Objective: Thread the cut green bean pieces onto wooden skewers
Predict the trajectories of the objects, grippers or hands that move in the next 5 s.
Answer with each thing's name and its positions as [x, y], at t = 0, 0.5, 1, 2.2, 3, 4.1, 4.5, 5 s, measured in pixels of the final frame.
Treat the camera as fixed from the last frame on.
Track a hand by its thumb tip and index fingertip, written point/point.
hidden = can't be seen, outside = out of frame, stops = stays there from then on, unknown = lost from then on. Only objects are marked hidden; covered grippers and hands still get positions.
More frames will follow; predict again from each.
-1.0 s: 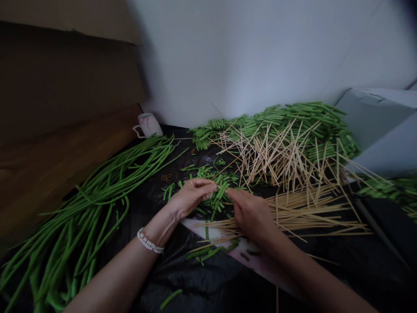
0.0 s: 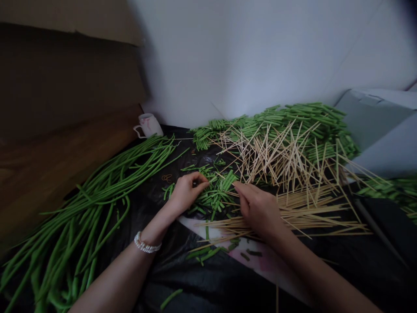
wooden skewer with green bean pieces: [231, 183] [226, 187] [226, 187] [225, 191] [223, 191] [227, 186] [227, 186] [225, 189]
cut green bean piece: hidden [209, 174] [210, 175] [212, 180] [217, 186] hidden hidden hidden
left hand: [211, 185]/[210, 185] [209, 179]/[209, 175] [210, 181]/[210, 176] [213, 185]/[210, 182] [218, 190]/[213, 188] [201, 187]/[197, 186] [210, 185]/[206, 182] [208, 182]/[206, 178]
right hand: [241, 192]/[232, 184] [238, 196]/[228, 188] [238, 197]/[227, 189] [235, 201]/[226, 196] [234, 201]/[224, 196] [237, 196]/[228, 190] [237, 195]/[228, 189] [236, 197]/[226, 192]

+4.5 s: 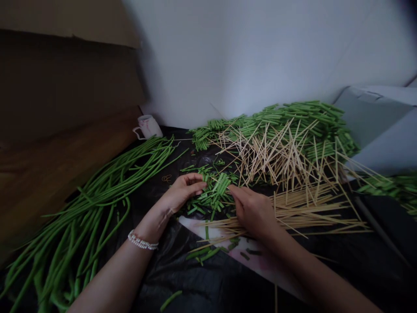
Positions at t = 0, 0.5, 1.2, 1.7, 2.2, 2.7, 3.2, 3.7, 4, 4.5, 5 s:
cut green bean piece: [205, 180] [205, 180] [207, 182] [209, 182] [211, 183] [213, 186] hidden hidden hidden hidden hidden
left hand: [209, 186]/[205, 182] [207, 182]/[205, 178] [209, 185]/[206, 182] [210, 183]/[208, 182] [212, 185]/[210, 183] [214, 186]/[212, 183] [199, 175]/[198, 172] [199, 174]/[197, 171] [188, 185]/[184, 185] [178, 208]/[177, 208] [178, 211]/[175, 209]
right hand: [236, 195]/[227, 189] [235, 197]/[225, 192] [235, 200]/[226, 196] [233, 199]/[224, 195] [233, 200]/[225, 199] [232, 199]/[225, 198] [237, 193]/[229, 187] stops

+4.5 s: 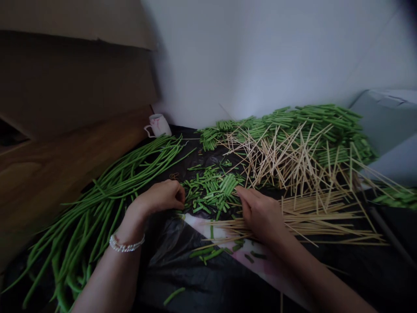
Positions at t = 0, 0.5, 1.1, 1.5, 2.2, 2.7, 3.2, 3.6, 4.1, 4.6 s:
cut green bean piece: hidden hidden [210, 178] [211, 182] [213, 184] [214, 186] [215, 186] [217, 186] hidden hidden
left hand: [184, 206]/[184, 205] [184, 208]/[182, 206] [213, 182]/[212, 179] [214, 181]/[215, 180] [215, 184]/[216, 183] [216, 185]/[215, 184] [217, 186]/[215, 186] [215, 184]/[215, 184] [208, 173]/[209, 173] [204, 169]/[205, 168]
right hand: [243, 196]/[234, 190] [243, 196]/[234, 190] [240, 199]/[230, 192] [239, 200]/[230, 193] [240, 201]/[230, 195] [239, 202]/[230, 199] [240, 204]/[230, 198] [239, 199]/[231, 197] [248, 192]/[238, 187] [247, 192]/[238, 186]

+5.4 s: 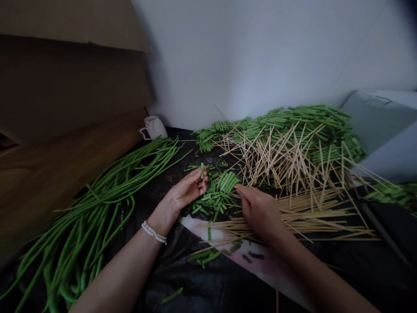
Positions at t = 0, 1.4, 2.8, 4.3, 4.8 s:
wooden skewer with green bean pieces: [233, 185] [228, 190] [226, 167] hidden hidden
cut green bean piece: [202, 170] [215, 184] [185, 158] hidden hidden
left hand: [203, 172]/[205, 169] [216, 183]/[214, 180] [191, 163]/[190, 163] [222, 184]/[225, 183] [227, 193]/[228, 190]
right hand: [242, 193]/[234, 188] [239, 199]/[230, 195] [263, 180]/[253, 171] [324, 155]/[316, 153] [309, 213]/[291, 204]

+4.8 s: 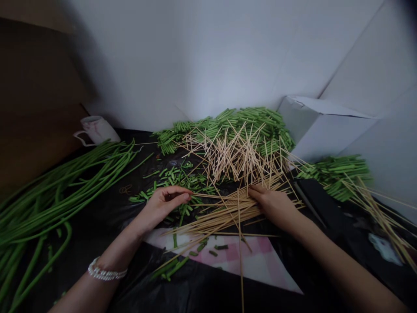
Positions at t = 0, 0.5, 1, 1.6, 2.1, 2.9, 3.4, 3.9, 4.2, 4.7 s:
wooden skewer: hidden hidden hidden hidden hidden hidden [242, 188] [230, 194] [206, 180] [213, 200]
left hand: [189, 196]/[192, 193] [190, 196]/[192, 193] [190, 196]/[191, 192] [189, 195]/[191, 192] [188, 195]/[190, 192] [178, 186]/[181, 185] [191, 201]/[197, 199] [191, 201]/[193, 200] stops
right hand: [262, 199]/[249, 195] [273, 203]/[255, 197] [266, 200]/[252, 196] [262, 196]/[254, 193] [250, 190]/[247, 192] [266, 189]/[259, 187] [253, 192]/[253, 194] [242, 199]/[240, 201] [232, 189]/[216, 185] [225, 202]/[227, 207]

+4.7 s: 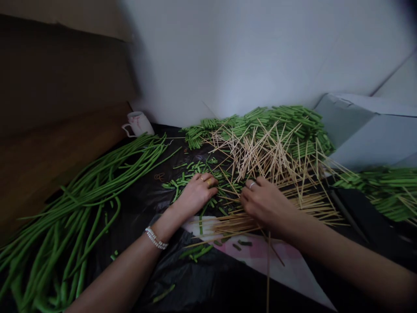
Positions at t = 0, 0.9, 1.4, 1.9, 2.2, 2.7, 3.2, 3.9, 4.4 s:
wooden skewer: [238, 195] [227, 182] [226, 186] [225, 186] [226, 188] [226, 189] [227, 190] [227, 192] [230, 188]
cut green bean piece: hidden [208, 177] [210, 178] [210, 178] [211, 180] [212, 181] [215, 181] [224, 190] [228, 186]
left hand: [217, 194]/[217, 194] [208, 178]/[207, 174] [212, 179]/[212, 177] [212, 179]/[213, 177] [214, 181]/[212, 179] [214, 181]/[213, 180] [216, 182]/[215, 182] [225, 191]/[223, 189] [210, 262]/[207, 253]
right hand: [252, 198]/[253, 204] [241, 191]/[228, 181] [239, 193]/[227, 184] [239, 193]/[227, 184] [238, 196]/[226, 186] [236, 196]/[224, 188] [235, 196]/[224, 192] [231, 193]/[227, 197] [233, 191]/[230, 193]

